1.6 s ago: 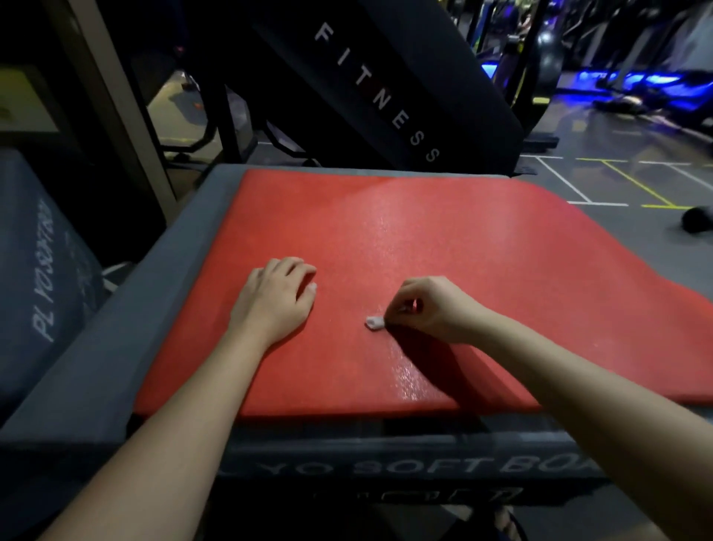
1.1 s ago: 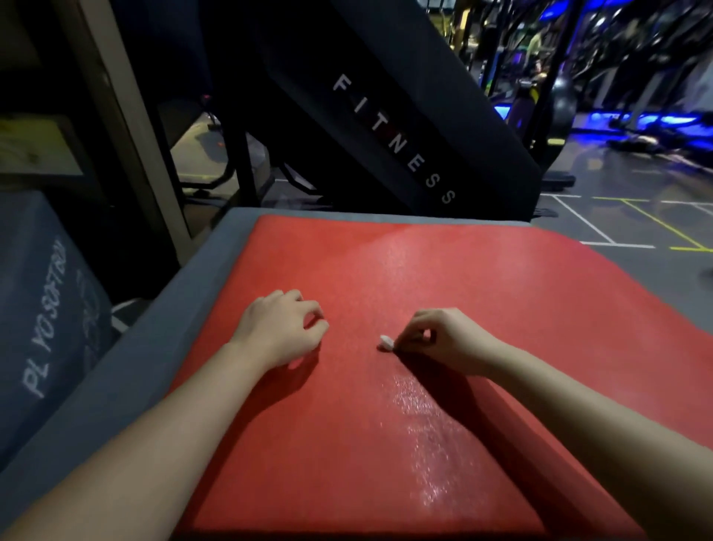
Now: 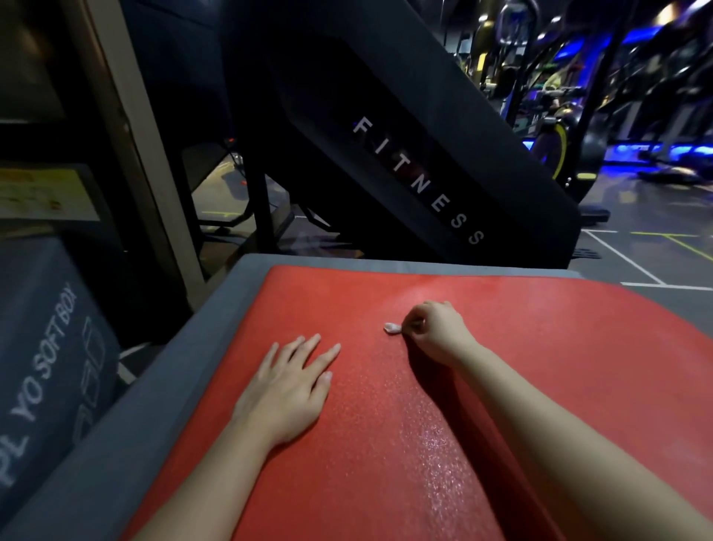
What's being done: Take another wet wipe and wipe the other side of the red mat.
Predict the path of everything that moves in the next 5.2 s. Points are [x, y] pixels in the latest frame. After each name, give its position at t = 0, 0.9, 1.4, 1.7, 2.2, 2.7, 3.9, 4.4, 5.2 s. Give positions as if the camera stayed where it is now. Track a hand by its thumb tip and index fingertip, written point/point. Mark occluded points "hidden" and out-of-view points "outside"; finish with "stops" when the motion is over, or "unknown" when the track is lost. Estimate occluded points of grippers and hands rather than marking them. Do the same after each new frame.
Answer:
crumpled white wet wipe: [393, 328] [394, 318] [394, 281] [398, 271] [382, 286] [378, 319] [388, 445] [398, 516] outside
left hand: [326, 374]/[339, 339] [327, 372]/[339, 340] [327, 371]/[338, 340] [327, 370]/[338, 338] [327, 371]/[336, 341] [326, 373]/[336, 342] [308, 428]/[314, 391] [265, 510]/[267, 465] [258, 501]/[266, 454]
right hand: [407, 328]/[404, 332] [399, 320]/[407, 327] [396, 281]/[406, 292] [401, 270]/[405, 274] [380, 287]/[393, 294] [382, 320]/[391, 322] [408, 450]/[407, 453] [400, 524]/[426, 535] outside

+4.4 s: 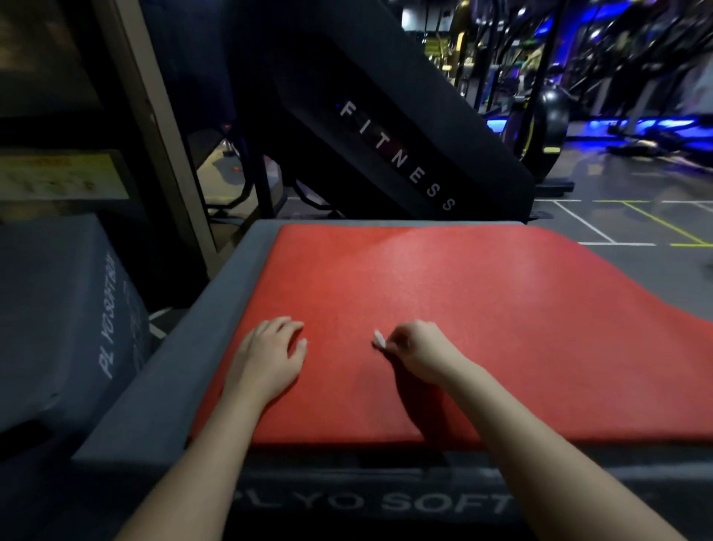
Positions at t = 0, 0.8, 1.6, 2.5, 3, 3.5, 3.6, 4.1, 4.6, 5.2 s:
crumpled white wet wipe: [380, 339] [366, 387] [335, 421] [341, 333] [343, 304] [341, 269] [341, 261] [343, 251] [347, 250] [347, 225]
left hand: [304, 339]/[299, 328] [298, 338]/[299, 321] [297, 338]/[298, 321] [299, 339]/[299, 323] [294, 294]/[292, 293] [303, 275]/[302, 265] [300, 271]/[301, 265] [300, 272]/[302, 263] [301, 272]/[298, 255] [301, 272]/[299, 255]
right hand: [381, 339]/[397, 351] [364, 389]/[382, 393] [340, 423]/[348, 419] [350, 330]/[344, 327] [359, 305]/[355, 302] [354, 267]/[351, 268] [352, 260]/[348, 260] [354, 251]/[352, 252] [360, 251]/[356, 251] [343, 224]/[357, 230]

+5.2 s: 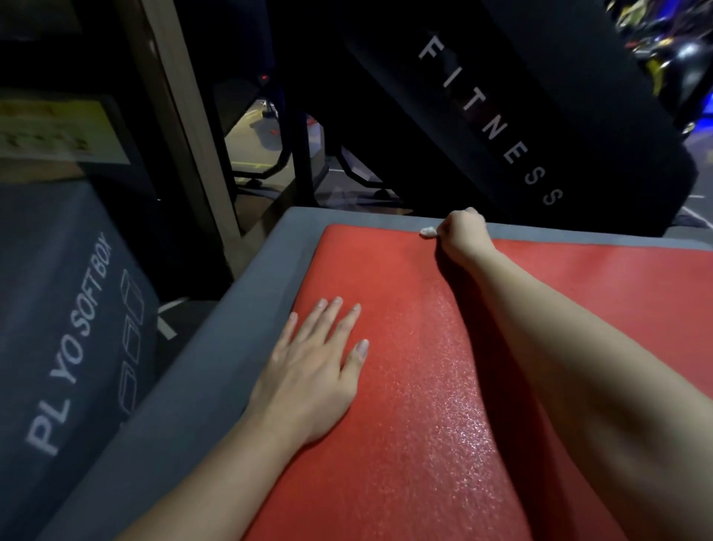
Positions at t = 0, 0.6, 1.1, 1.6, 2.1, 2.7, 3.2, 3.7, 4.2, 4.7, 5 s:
crumpled white wet wipe: [429, 232] [416, 230] [397, 276] [397, 313] [391, 371] [408, 432] outside outside outside outside outside
left hand: [363, 340]/[357, 295] [363, 338]/[355, 294] [356, 337]/[351, 297] [354, 335]/[351, 298] [354, 337]/[351, 301] [328, 406]/[320, 357] outside/[232, 501] outside/[231, 520] outside/[231, 520] outside/[232, 516] [250, 467]/[238, 453]
right hand: [423, 230]/[443, 241] [414, 229]/[421, 242] [399, 281]/[402, 285] [400, 321]/[402, 324] [398, 371]/[402, 370] [405, 439]/[422, 433] outside outside outside outside outside

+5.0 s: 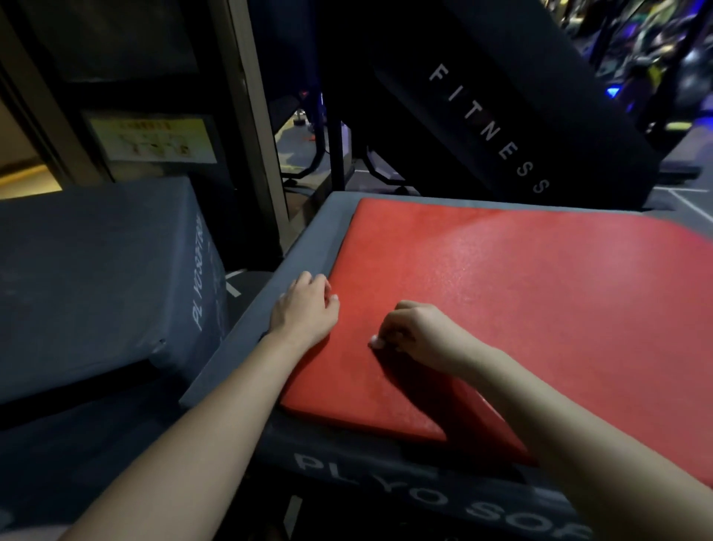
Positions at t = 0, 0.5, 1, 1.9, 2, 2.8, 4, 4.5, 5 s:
crumpled white wet wipe: [377, 341] [381, 308] [387, 254] [390, 228] [394, 224] [405, 209] [379, 235] [372, 249] [380, 253]
left hand: [334, 291]/[326, 292] [345, 262]/[339, 242] stops
right hand: [386, 337]/[388, 338] [387, 307]/[388, 309] [391, 252]/[392, 253] [387, 230]/[393, 236] [394, 224]/[400, 227] [403, 208]/[412, 214] [380, 236]/[387, 238] [376, 249]/[379, 250] [382, 253]/[387, 257]

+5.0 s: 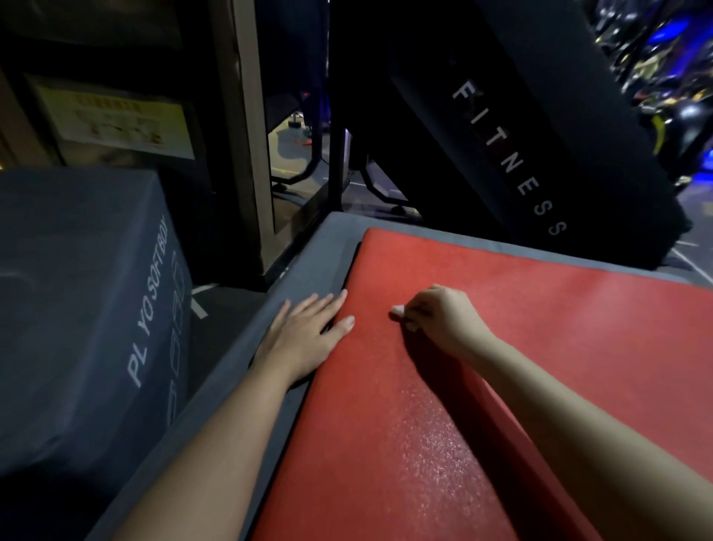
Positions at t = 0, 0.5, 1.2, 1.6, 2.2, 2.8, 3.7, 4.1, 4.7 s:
crumpled white wet wipe: [398, 311] [376, 354] [372, 439] outside outside [353, 430] [375, 329] [380, 287] [392, 249]
left hand: [349, 318]/[345, 289] [349, 317]/[344, 289] [333, 374]/[336, 334] [307, 422]/[317, 382] [305, 422]/[317, 383] [307, 422]/[321, 379] [339, 316]/[347, 292] stops
right hand: [401, 313]/[407, 318] [385, 360]/[389, 362] [373, 442]/[384, 440] outside outside [363, 422]/[368, 425] [378, 326]/[386, 333] [379, 288]/[387, 291] [387, 248]/[397, 256]

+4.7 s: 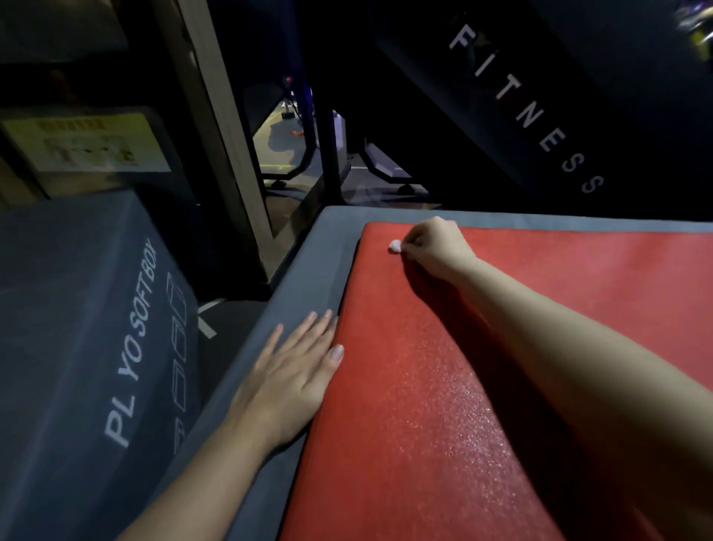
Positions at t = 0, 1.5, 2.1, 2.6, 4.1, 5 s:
crumpled white wet wipe: [396, 245] [377, 263] [344, 341] [325, 417] [276, 479] [353, 253]
left hand: [340, 347]/[343, 314] [330, 340]/[340, 309] [327, 338]/[335, 308] [312, 405]/[324, 353] [275, 362]/[275, 321] [286, 353]/[283, 315]
right hand: [389, 246]/[404, 253] [374, 264]/[382, 267] [353, 340]/[358, 343] [324, 418]/[337, 415] [282, 467]/[285, 460] [359, 250]/[364, 249]

